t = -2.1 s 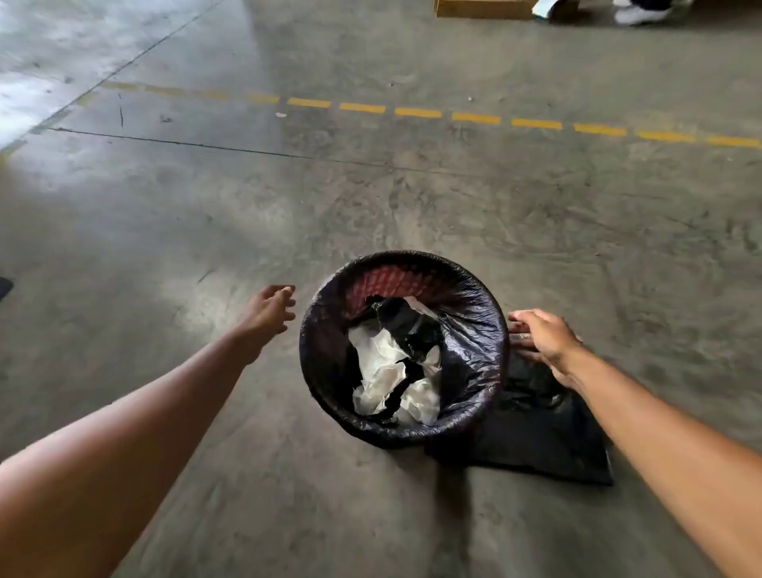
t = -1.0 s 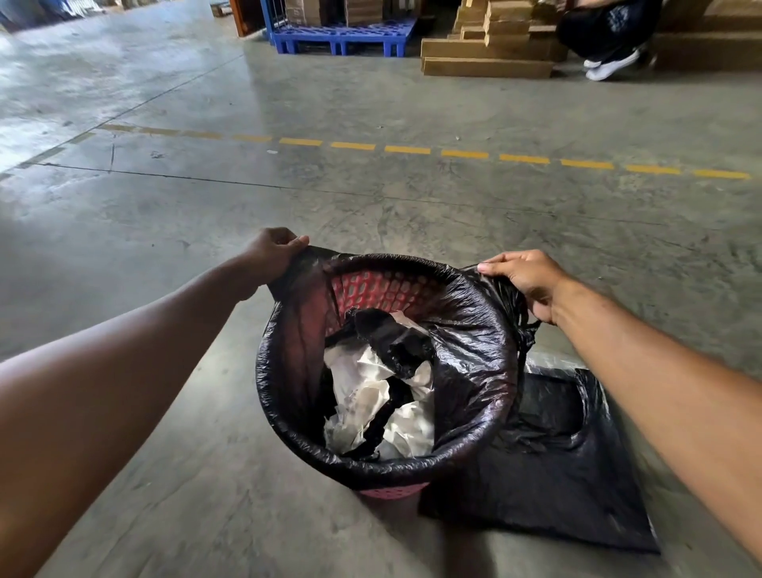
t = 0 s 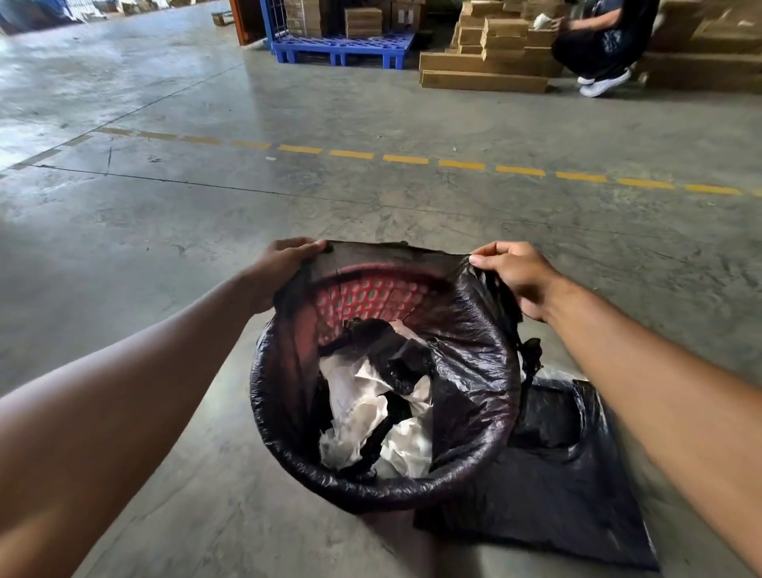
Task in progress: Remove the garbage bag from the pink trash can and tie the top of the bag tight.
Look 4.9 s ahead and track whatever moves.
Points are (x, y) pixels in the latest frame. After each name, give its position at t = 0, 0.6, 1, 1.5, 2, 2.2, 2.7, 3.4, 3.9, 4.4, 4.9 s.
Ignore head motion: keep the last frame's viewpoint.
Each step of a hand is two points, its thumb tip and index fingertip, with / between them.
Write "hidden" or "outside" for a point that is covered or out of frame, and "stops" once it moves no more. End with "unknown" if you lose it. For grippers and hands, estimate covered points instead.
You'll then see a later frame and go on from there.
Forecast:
black garbage bag filled with trash: (386, 375) (393, 402) (387, 429) (384, 407) (382, 408) (383, 411) (381, 401) (376, 399) (378, 403) (379, 410) (386, 411)
left hand: (327, 246)/(330, 254) (254, 392)/(266, 382) (194, 457)/(212, 440) (159, 212)/(169, 238) (206, 278)/(194, 295) (214, 215)/(239, 223) (409, 284)/(405, 218) (378, 235)/(391, 287) (357, 245)/(382, 277) (390, 286)/(377, 303) (386, 327)/(376, 335)
right hand: (470, 264)/(470, 262) (507, 392)/(500, 381) (548, 514)/(515, 479) (571, 250)/(570, 270) (534, 261)/(542, 275) (544, 197)/(562, 210) (395, 199)/(406, 215) (403, 270)/(382, 247) (415, 265)/(415, 263) (416, 296)/(422, 307) (408, 284)/(380, 284)

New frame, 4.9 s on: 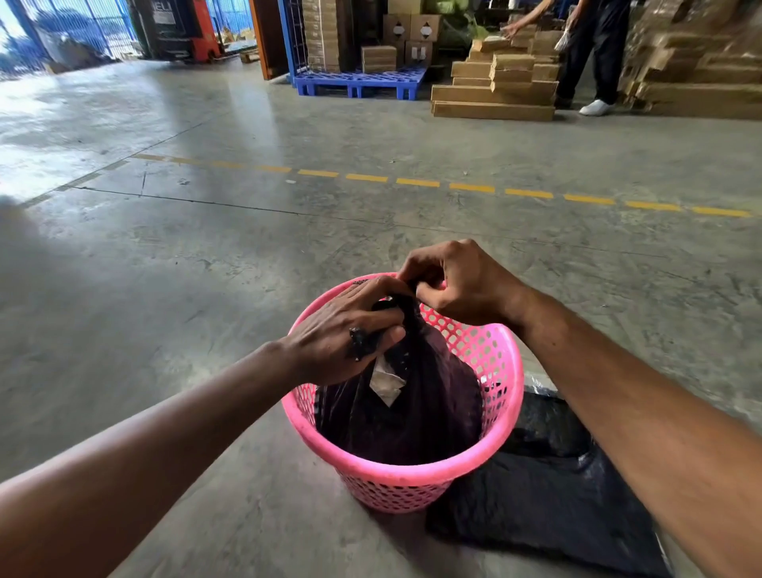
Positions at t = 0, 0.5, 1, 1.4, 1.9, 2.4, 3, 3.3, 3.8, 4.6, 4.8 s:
black garbage bag filled with trash: (402, 399) (400, 396) (402, 402) (402, 405) (405, 408) (401, 405) (394, 413) (391, 416) (396, 414) (401, 406) (400, 404)
left hand: (403, 324)/(394, 332) (384, 294)/(362, 327) (330, 349)/(318, 353) (375, 281)/(360, 293) (426, 314)/(433, 333) (390, 314)/(411, 332) (380, 316)/(411, 324) (396, 291)/(406, 314) (390, 347)/(408, 337) (373, 337)/(376, 333) (358, 347)/(357, 346)
right hand: (422, 286)/(398, 286) (417, 311)/(424, 303) (480, 345)/(488, 341) (466, 327)/(469, 324) (448, 283)/(435, 255) (462, 312)/(464, 309) (407, 390)/(398, 389) (401, 367)/(398, 359) (409, 359)/(401, 344) (418, 345)/(421, 344) (426, 356)/(430, 357)

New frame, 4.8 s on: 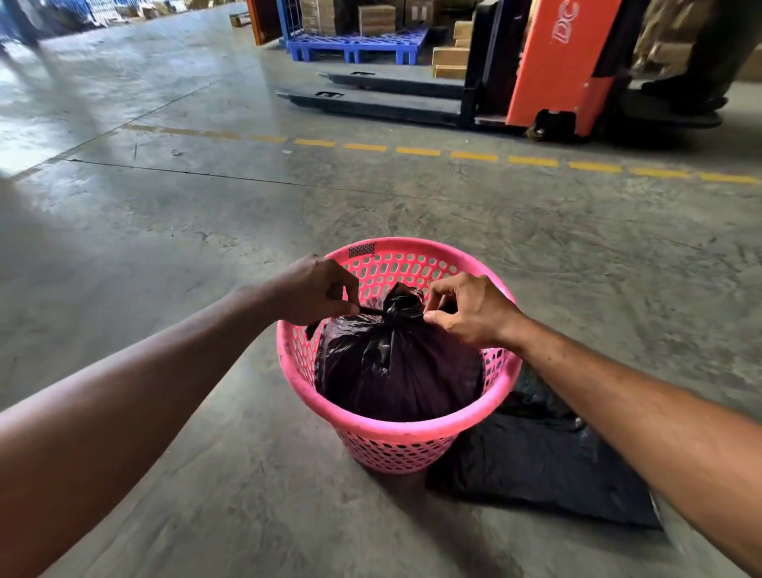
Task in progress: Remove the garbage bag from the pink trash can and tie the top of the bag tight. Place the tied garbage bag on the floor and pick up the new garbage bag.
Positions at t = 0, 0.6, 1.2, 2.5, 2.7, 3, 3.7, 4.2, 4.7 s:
black garbage bag filled with trash: (399, 364) (405, 372) (372, 300) (187, 380) (137, 385) stops
pink plastic trash can: (399, 355) (399, 359) (380, 389) (346, 347) (338, 345) stops
new empty black garbage bag: (543, 459) (543, 459) (543, 459) (543, 459) (543, 459) (543, 459) (525, 436) (545, 441) (558, 435)
left hand: (357, 310)/(356, 308) (402, 328)/(405, 314) (359, 178)/(368, 166) (226, 309)/(215, 298) (231, 265)/(216, 258) (389, 171)/(388, 171) (446, 452)/(406, 438) (450, 452)/(447, 443) (486, 431)/(476, 433)
right hand: (425, 318)/(430, 318) (505, 317)/(506, 299) (485, 311)/(478, 303) (439, 312)/(440, 317) (429, 313)/(429, 319) (472, 283)/(482, 307) (601, 465)/(619, 464) (642, 467)/(652, 464) (654, 448)/(664, 449)

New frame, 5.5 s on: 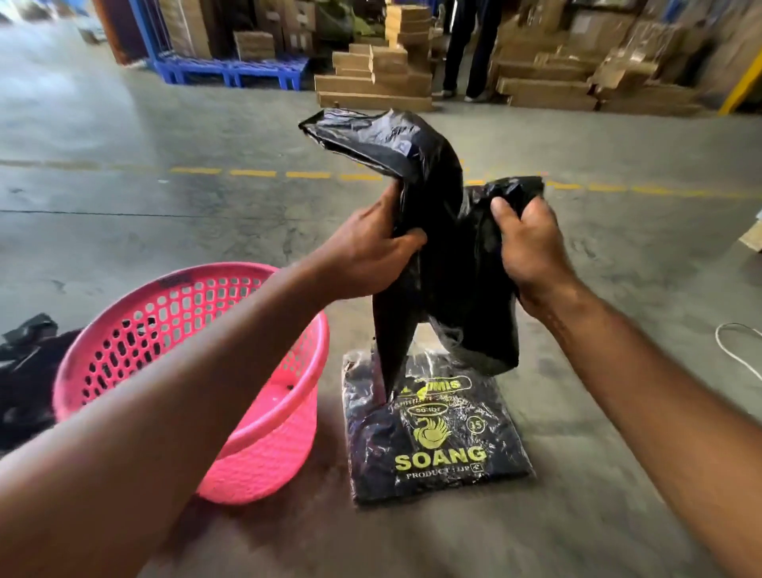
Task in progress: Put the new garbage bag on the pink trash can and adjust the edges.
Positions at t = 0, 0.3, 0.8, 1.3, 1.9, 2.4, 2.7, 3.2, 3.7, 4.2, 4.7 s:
new empty black garbage bag: (438, 244) (296, 186) (140, 241) (202, 322) (198, 381) (231, 414) (222, 412) (202, 422) (199, 432) (209, 414) (227, 380)
left hand: (414, 240)/(417, 189) (260, 126)/(259, 69) (94, 215)/(98, 161) (151, 299)/(165, 296) (46, 423)/(48, 406) (43, 544)/(59, 516) outside (100, 502)/(120, 433) (35, 576)/(49, 561) (70, 530)/(20, 448) (54, 451)/(56, 373)
right hand: (493, 197)/(486, 206) (316, 90)/(318, 104) (185, 197)/(181, 195) (268, 274)/(258, 271) (311, 345)/(309, 331) (371, 421)/(358, 415) (429, 281)/(411, 280) (267, 463)/(251, 412) (284, 436)/(277, 403) (324, 404)/(300, 346) (341, 378)/(308, 314)

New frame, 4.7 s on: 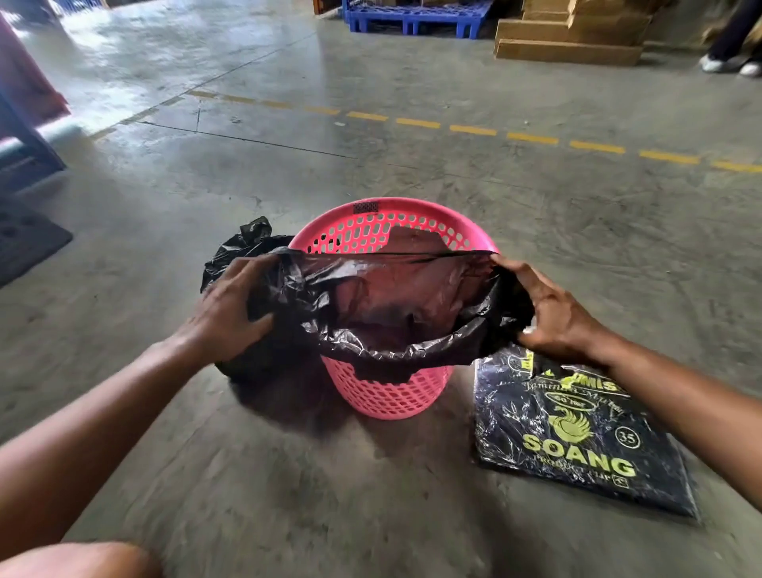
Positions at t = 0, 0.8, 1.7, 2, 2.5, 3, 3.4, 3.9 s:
new empty black garbage bag: (393, 307) (411, 311) (409, 309) (409, 317) (402, 316) (397, 311) (388, 303) (392, 291)
left hand: (274, 321)/(284, 262) (331, 268)/(330, 250) (327, 208)/(324, 211) (333, 205)/(323, 218) (330, 209)/(329, 224) (303, 242)/(317, 262) (276, 258)/(277, 264) (304, 281)/(304, 252)
right hand: (509, 336)/(490, 263) (478, 238)/(490, 217) (454, 203)/(457, 202) (441, 203)/(449, 205) (460, 234)/(454, 234) (488, 246)/(469, 261) (498, 270)/(494, 276) (487, 276)/(496, 265)

